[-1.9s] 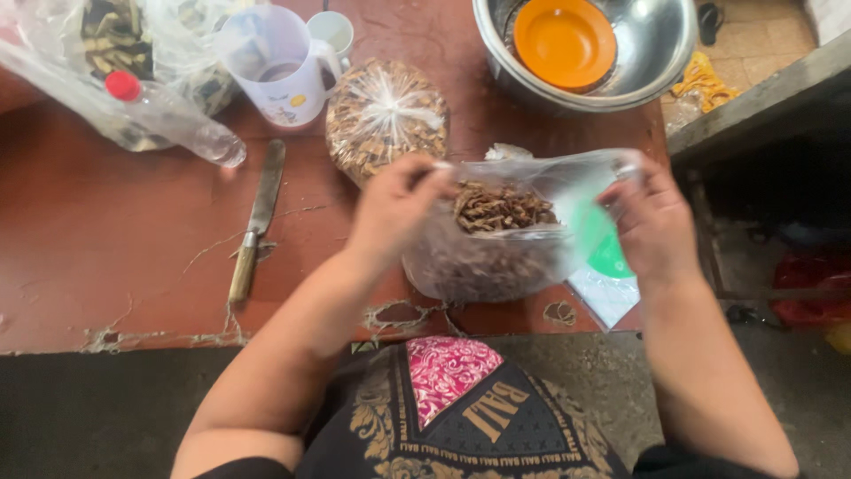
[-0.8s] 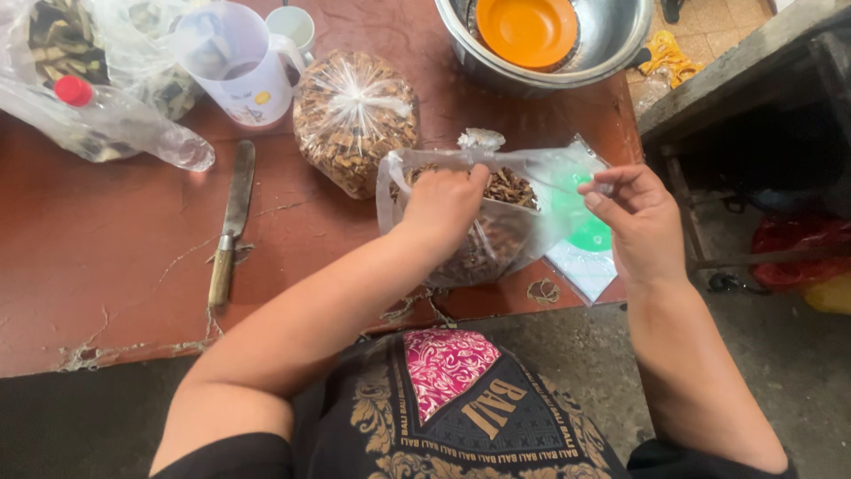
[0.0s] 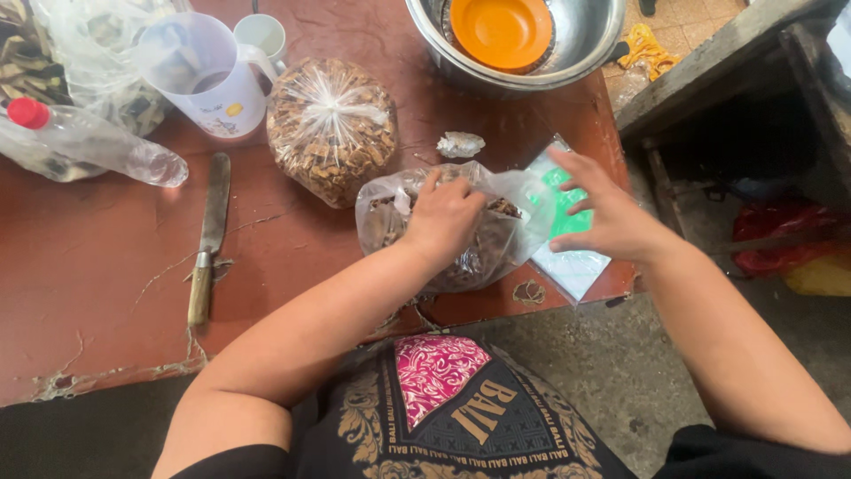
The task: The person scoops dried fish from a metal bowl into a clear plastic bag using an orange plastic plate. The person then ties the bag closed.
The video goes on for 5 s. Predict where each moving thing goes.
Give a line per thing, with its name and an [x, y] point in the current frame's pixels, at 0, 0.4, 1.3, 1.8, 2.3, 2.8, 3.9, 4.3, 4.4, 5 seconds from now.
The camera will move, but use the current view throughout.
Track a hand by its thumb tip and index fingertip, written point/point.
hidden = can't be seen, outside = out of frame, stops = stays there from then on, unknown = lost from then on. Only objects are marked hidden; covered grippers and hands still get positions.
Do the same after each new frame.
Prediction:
left hand: [472, 211]/[483, 201] [475, 221]/[480, 210] [476, 227]/[481, 220] [469, 269]/[470, 259] [412, 230]/[416, 213] [411, 208]/[409, 206] [406, 211]/[409, 215] [409, 241]/[419, 204] [404, 244]/[414, 198] [409, 233]/[409, 209]
right hand: [549, 251]/[547, 151] [500, 227]/[499, 199] [500, 224]/[512, 217] [504, 215]/[496, 208] [517, 222]/[522, 214] [511, 232]/[524, 211] [421, 226]/[422, 215] [427, 237]/[417, 221] [424, 240]/[417, 223] [426, 224]/[420, 218]

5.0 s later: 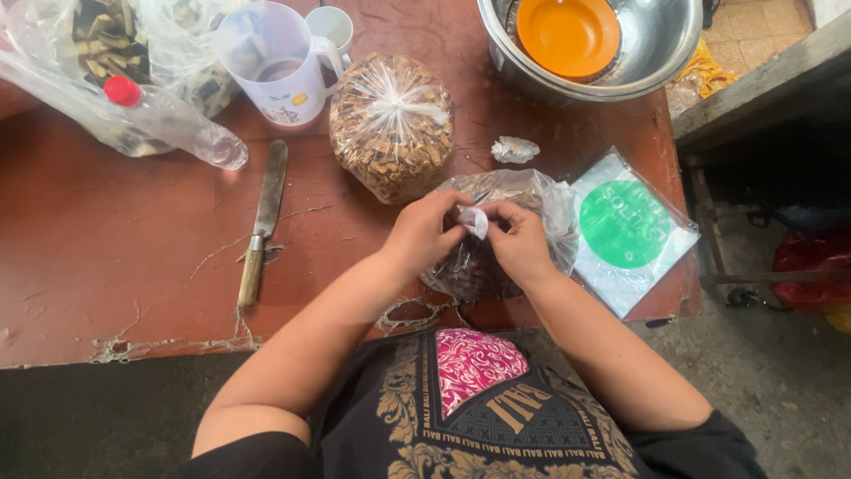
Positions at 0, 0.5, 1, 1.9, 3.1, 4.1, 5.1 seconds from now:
left hand: [465, 229]/[469, 204] [468, 220]/[459, 222] [458, 232]/[465, 197] [452, 226]/[459, 217] [444, 231]/[455, 221] [489, 223]/[477, 216] [472, 229]/[484, 205]
right hand: [479, 222]/[474, 215] [474, 233]/[473, 221] [487, 233]/[468, 224] [551, 231]/[564, 225] [548, 228]/[561, 222] [522, 231]/[523, 221] [516, 264]/[494, 256]

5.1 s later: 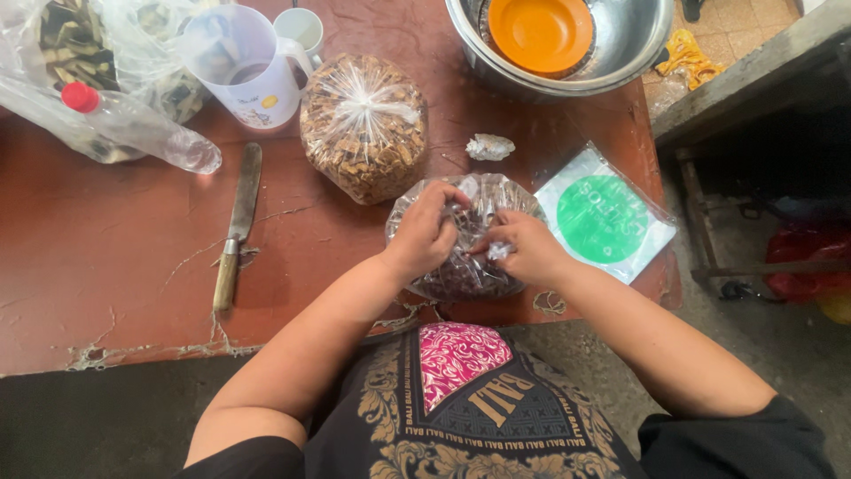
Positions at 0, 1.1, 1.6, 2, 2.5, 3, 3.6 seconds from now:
left hand: [453, 226]/[463, 202] [469, 219]/[469, 209] [461, 231]/[466, 191] [480, 267]/[472, 243] [464, 255]/[468, 228] [449, 269]/[461, 258] [480, 235]/[463, 232]
right hand: [500, 260]/[478, 252] [502, 228]/[500, 221] [502, 235]/[482, 231] [495, 232]/[485, 236] [492, 227]/[481, 227] [490, 215]/[481, 214] [478, 234]/[470, 235]

